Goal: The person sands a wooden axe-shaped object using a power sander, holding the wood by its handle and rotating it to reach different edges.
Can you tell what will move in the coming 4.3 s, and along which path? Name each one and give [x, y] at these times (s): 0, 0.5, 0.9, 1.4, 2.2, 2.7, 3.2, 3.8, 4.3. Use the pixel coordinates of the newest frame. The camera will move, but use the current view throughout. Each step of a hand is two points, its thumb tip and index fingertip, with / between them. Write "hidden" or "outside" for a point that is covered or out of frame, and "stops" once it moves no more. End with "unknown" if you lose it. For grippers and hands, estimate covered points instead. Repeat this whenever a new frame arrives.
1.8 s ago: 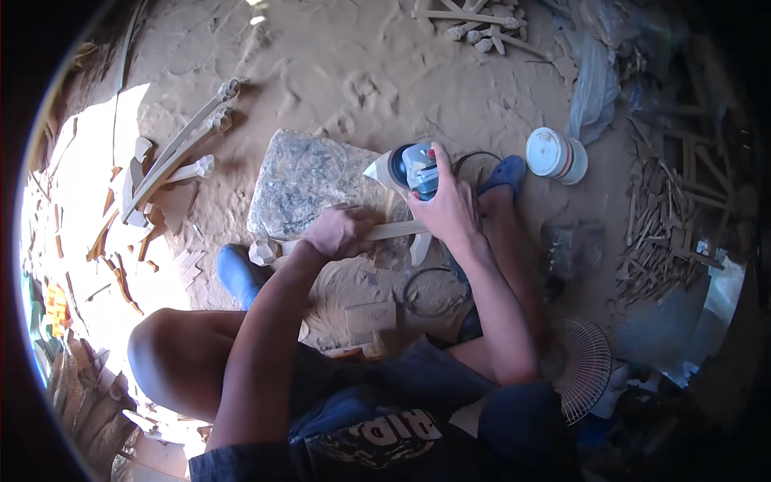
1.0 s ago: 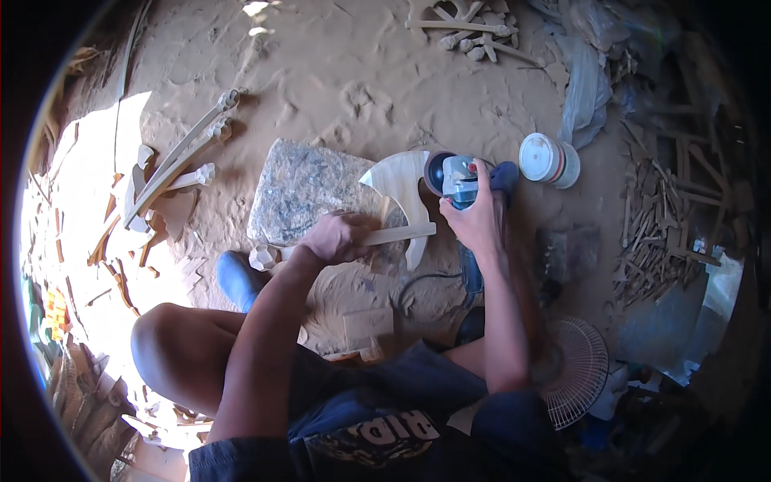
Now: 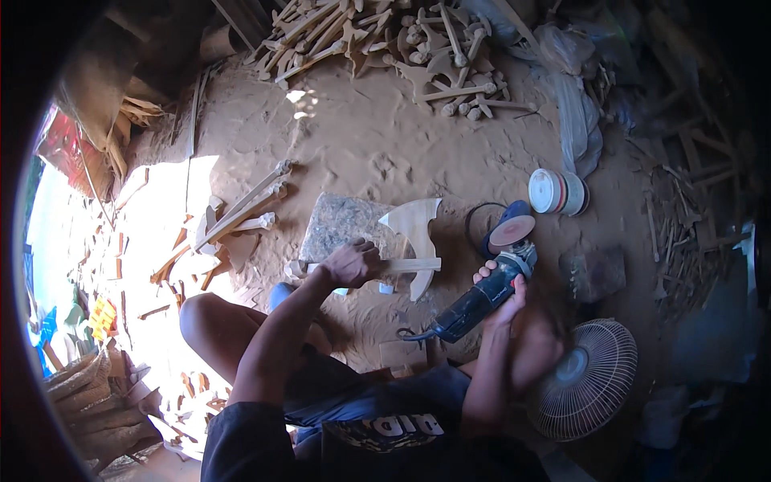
wooden axe with knobbed handle: [392, 265] [372, 268] [360, 262] [357, 261] [356, 263] [355, 266] [358, 265] [371, 259] [364, 261]
angle grinder with sanding disc: [489, 289] [485, 293] [472, 287] [417, 257] [395, 250] [393, 245] [452, 263] [469, 308] [452, 305]
left hand: [379, 279]/[378, 265] [351, 252]/[352, 241] [345, 227]/[323, 221] [350, 207]/[353, 215] [348, 207]/[352, 217] [347, 205]/[349, 218] [346, 204]/[347, 219] [357, 212]/[362, 226] [354, 213]/[358, 229]
right hand: [523, 276]/[497, 262] [518, 278]/[492, 260] [475, 264]/[466, 255] [410, 267]/[417, 224] [396, 258]/[391, 225] [393, 252]/[389, 218] [432, 260]/[465, 228] [453, 300]/[490, 287] [438, 298]/[474, 280]

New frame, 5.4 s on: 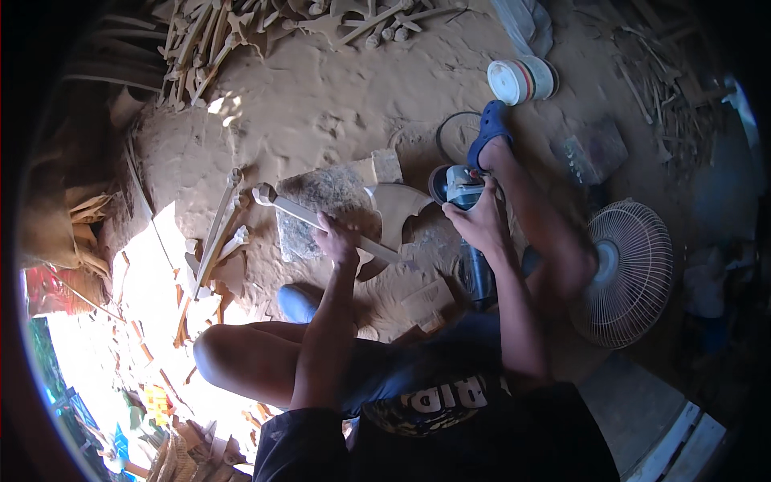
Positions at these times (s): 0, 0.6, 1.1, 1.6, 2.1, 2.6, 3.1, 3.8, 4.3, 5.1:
wooden axe with knobbed handle: [365, 243] [368, 240] [372, 240] [372, 239] [340, 226] [342, 228] [342, 230] stops
angle grinder with sanding disc: [470, 217] [403, 207] [432, 206] [460, 211] [431, 216] [408, 245] [409, 250] [412, 235] [426, 232] [412, 232]
left hand: [318, 208]/[332, 217] [327, 218]/[336, 224] [331, 216]/[342, 223] [324, 214]/[331, 216] [299, 193]/[313, 196] [295, 194]/[308, 202] stops
right hand: [449, 207]/[485, 178] [380, 203]/[404, 158] [412, 201]/[445, 165] [432, 207]/[465, 166] [411, 226]/[427, 168] [387, 255]/[409, 205] [385, 259]/[408, 208] [389, 241]/[414, 189] [404, 231]/[437, 186] [389, 231]/[420, 188]

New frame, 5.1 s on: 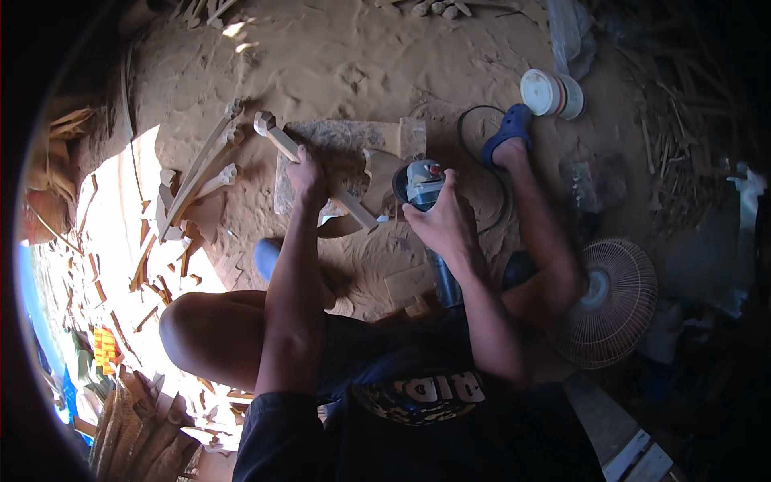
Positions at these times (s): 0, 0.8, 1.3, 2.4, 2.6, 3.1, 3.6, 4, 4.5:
angle grinder with sanding disc: [431, 213] [468, 210] [400, 204] [386, 209] [392, 201] [405, 177] [395, 205] [404, 184] [436, 174]
left hand: [301, 145]/[314, 158] [323, 142]/[320, 142] [310, 134]/[313, 141] stops
right hand: [409, 207]/[450, 171] [451, 211]/[491, 163] [398, 214]/[393, 160] [381, 228]/[375, 178] [387, 221]/[375, 175] [406, 194]/[393, 141] [394, 221]/[385, 166] [395, 203]/[370, 154] [419, 185]/[439, 129]

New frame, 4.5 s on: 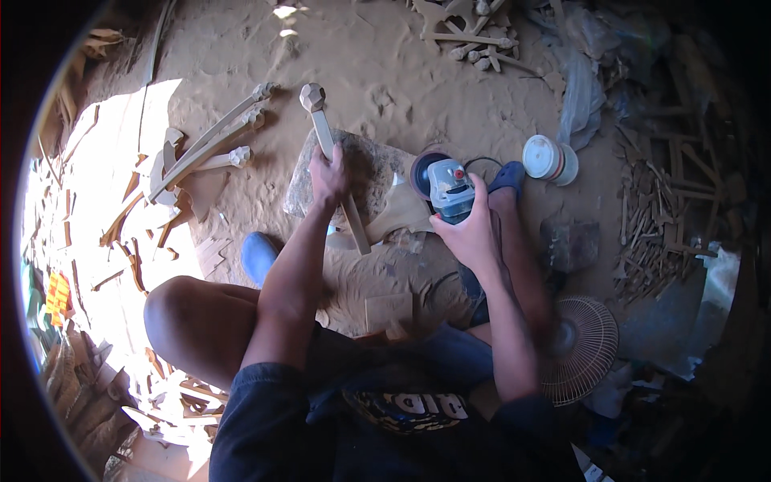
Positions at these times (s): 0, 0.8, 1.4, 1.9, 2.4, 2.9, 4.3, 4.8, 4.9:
wooden axe with knobbed handle: [348, 207] [351, 180] [193, 269] [79, 357] [322, 169] [374, 159] [395, 190] stops
angle grinder with sanding disc: [455, 214] [563, 294] [556, 302] [610, 317] [530, 311] [531, 318] [450, 265] [453, 266] [467, 262]
left hand: [342, 144]/[340, 152] [325, 107]/[322, 126] unknown
right hand: [437, 220]/[469, 176] [589, 289]/[574, 267] [592, 302]/[578, 271] [650, 323]/[645, 286] [569, 311]/[558, 270] [554, 320]/[550, 277] [441, 272]/[471, 243] [444, 274]/[477, 250] [456, 268]/[490, 249]

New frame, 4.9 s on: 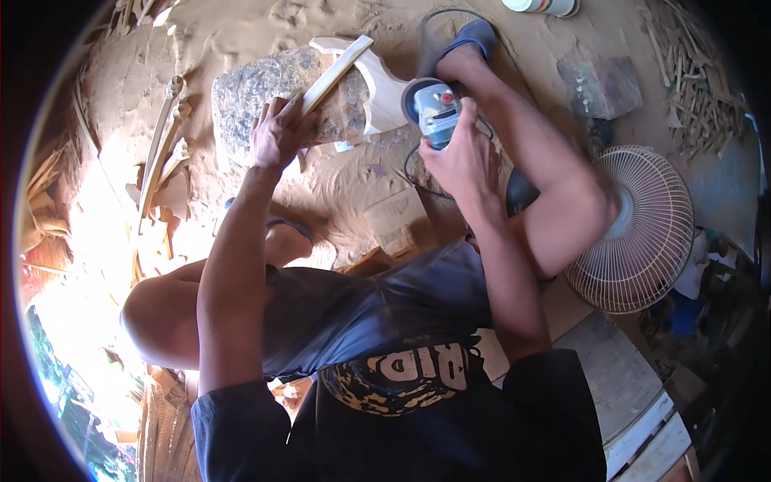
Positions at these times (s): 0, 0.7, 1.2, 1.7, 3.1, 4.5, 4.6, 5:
wooden axe with knobbed handle: [328, 82] [322, 83] [316, 82] [287, 71] hidden hidden hidden hidden
angle grinder with sanding disc: [442, 130] [458, 124] [448, 126] [512, 105] [613, 148] [571, 63] stops
left hand: [316, 118]/[302, 98] [311, 121]/[300, 97] [307, 121]/[295, 100] [282, 107]/[276, 100] unknown
right hand: [429, 142]/[468, 102] [444, 136]/[484, 102] [434, 142]/[471, 103] [497, 90]/[537, 70] [694, 134]/[658, 77] [657, 36]/[586, 0] [652, 36]/outside [668, 58]/[605, 16]

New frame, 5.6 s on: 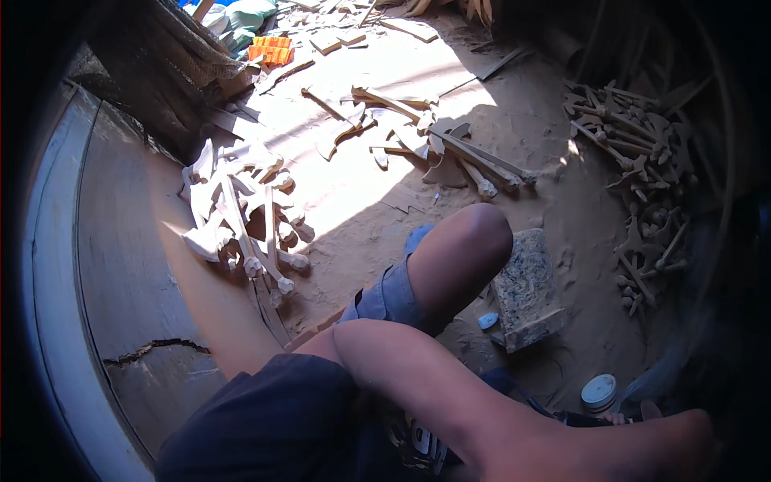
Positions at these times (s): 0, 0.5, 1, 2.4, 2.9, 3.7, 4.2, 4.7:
angle grinder with sanding disc: [599, 422] [602, 421] hidden [588, 432] [587, 432] [586, 422] [585, 446] hidden
left hand: outside outside outside/[643, 474] unknown

